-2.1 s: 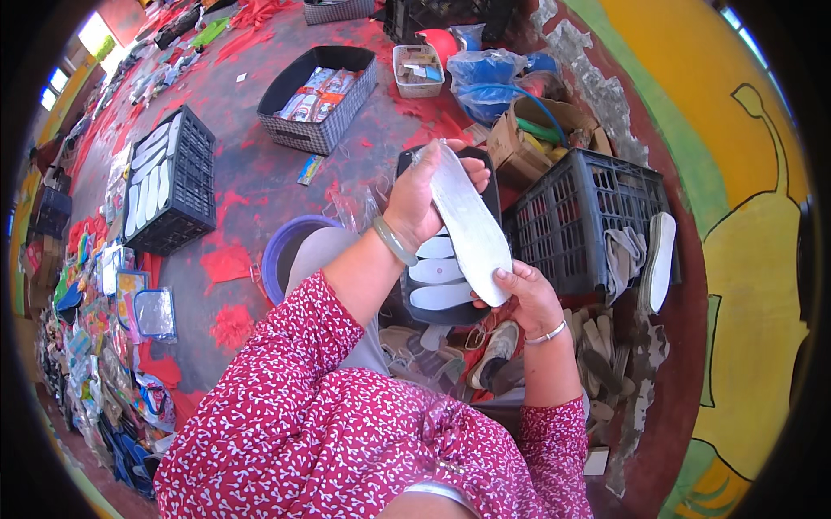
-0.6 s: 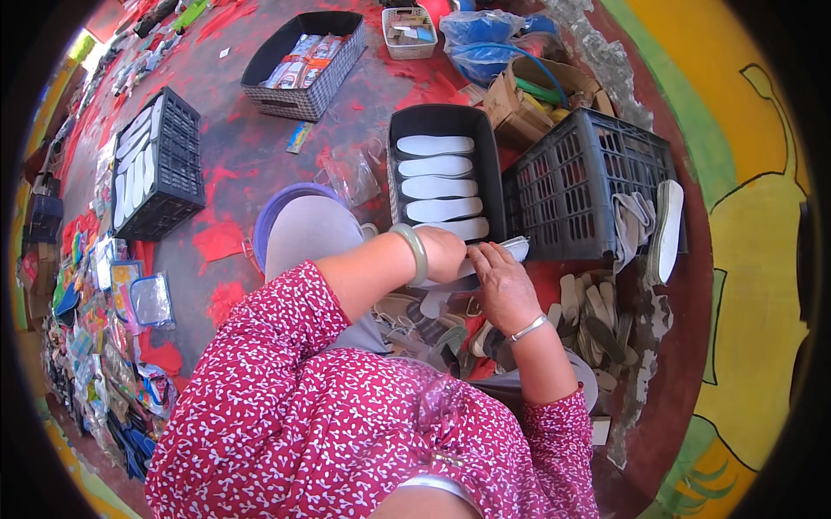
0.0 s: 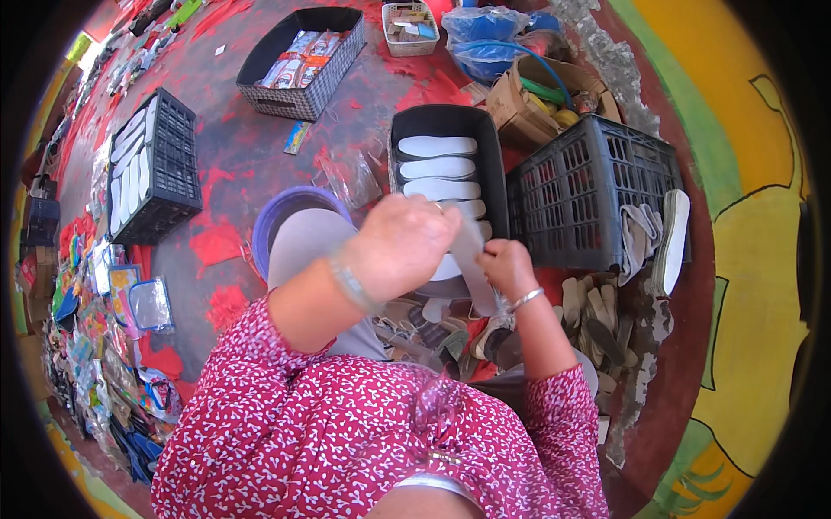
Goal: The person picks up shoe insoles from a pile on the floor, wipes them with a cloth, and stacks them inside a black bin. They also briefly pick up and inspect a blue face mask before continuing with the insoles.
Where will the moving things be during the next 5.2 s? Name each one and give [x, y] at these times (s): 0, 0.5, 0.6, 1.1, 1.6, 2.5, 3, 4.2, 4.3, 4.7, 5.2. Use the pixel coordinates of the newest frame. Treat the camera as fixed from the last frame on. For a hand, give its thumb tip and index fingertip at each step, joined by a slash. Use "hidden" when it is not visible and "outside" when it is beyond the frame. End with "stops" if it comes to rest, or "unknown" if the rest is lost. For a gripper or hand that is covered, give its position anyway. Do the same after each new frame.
white insole: [471, 263] [447, 176] [445, 176] [438, 177] [431, 169] stops
white insoles with brownish underside: [675, 241] [675, 241] [675, 241] [675, 241] [675, 241] [672, 233] [666, 220] [681, 225] [687, 228] [680, 192] [478, 198]
left hand: [437, 245]/[439, 238] [427, 294]/[424, 287] [423, 286]/[419, 280] [408, 258]/[409, 249] [415, 279]/[414, 274] [473, 263]/[463, 257] [478, 268]/[466, 262] [475, 263]/[463, 258] [474, 263]/[462, 258] [490, 245]/[482, 243] [480, 171]/[504, 151]
right hand: [477, 257]/[479, 260] [454, 182]/[453, 182] [450, 182]/[450, 181] [445, 184]/[444, 185] [451, 180]/[452, 194] [647, 256]/[676, 255] [640, 246]/[669, 242] [673, 257]/[674, 258] [678, 261]/[679, 261] [675, 253]/[673, 236] [513, 257]/[493, 241]

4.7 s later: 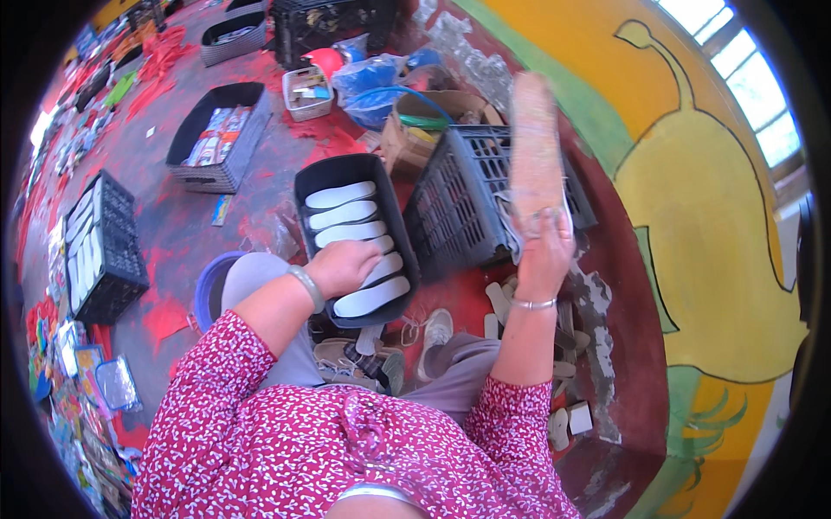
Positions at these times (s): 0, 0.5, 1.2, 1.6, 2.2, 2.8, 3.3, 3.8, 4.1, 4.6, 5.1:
white insoles with brownish underside: [535, 156] [344, 217] [369, 202] [342, 209] [345, 209] [350, 210] [353, 215] [355, 223] [347, 224] [345, 224] [353, 212]
left hand: [378, 260]/[373, 261] [334, 193]/[361, 176] [355, 186]/[379, 184] [338, 173]/[342, 172] [349, 182]/[353, 176] [366, 196]/[368, 187] [364, 191]/[370, 182] [333, 170]/[341, 161] [322, 164]/[331, 164] [318, 163]/[328, 166] [369, 203]/[380, 195]
right hand: [551, 210]/[546, 197] [387, 259]/[371, 252] [413, 254]/[405, 231] [393, 256]/[400, 224] [391, 255]/[381, 245] [373, 277]/[401, 226] [391, 258]/[382, 252] [396, 258]/[387, 256] [393, 254]/[376, 254] stops

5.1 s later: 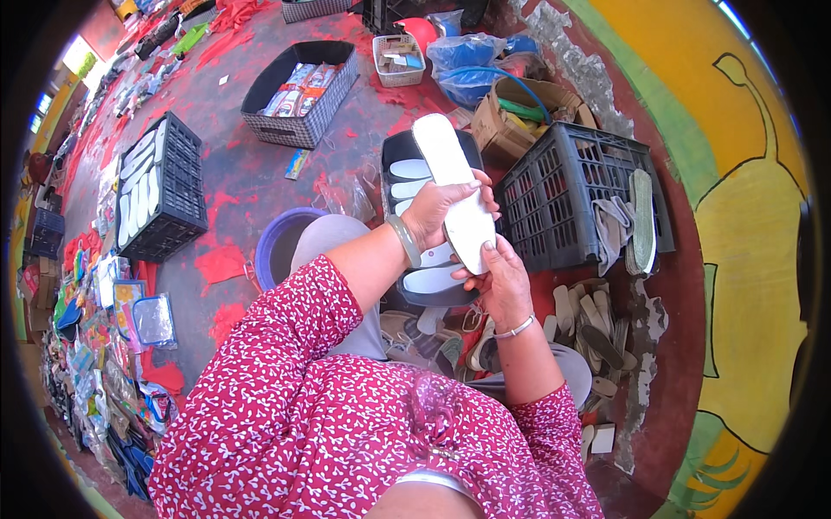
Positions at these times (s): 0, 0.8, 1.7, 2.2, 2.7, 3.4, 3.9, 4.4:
white insoles with brownish underside: [457, 192] [446, 203] [468, 186] [445, 182] [455, 186] [448, 177] [456, 183] [461, 196]
left hand: [476, 186]/[487, 179] [446, 150]/[458, 153] [459, 159]/[470, 145] [462, 167]/[473, 175] [477, 180]/[486, 179] [470, 167]/[480, 162] [477, 175]/[487, 170] [432, 142]/[438, 127]
right hand: [490, 241]/[474, 233] [479, 245]/[464, 242] [510, 240]/[501, 224] [465, 251]/[483, 222] [461, 250]/[503, 213] [489, 238]/[478, 226] [488, 239]/[475, 224] [502, 243]/[487, 234]

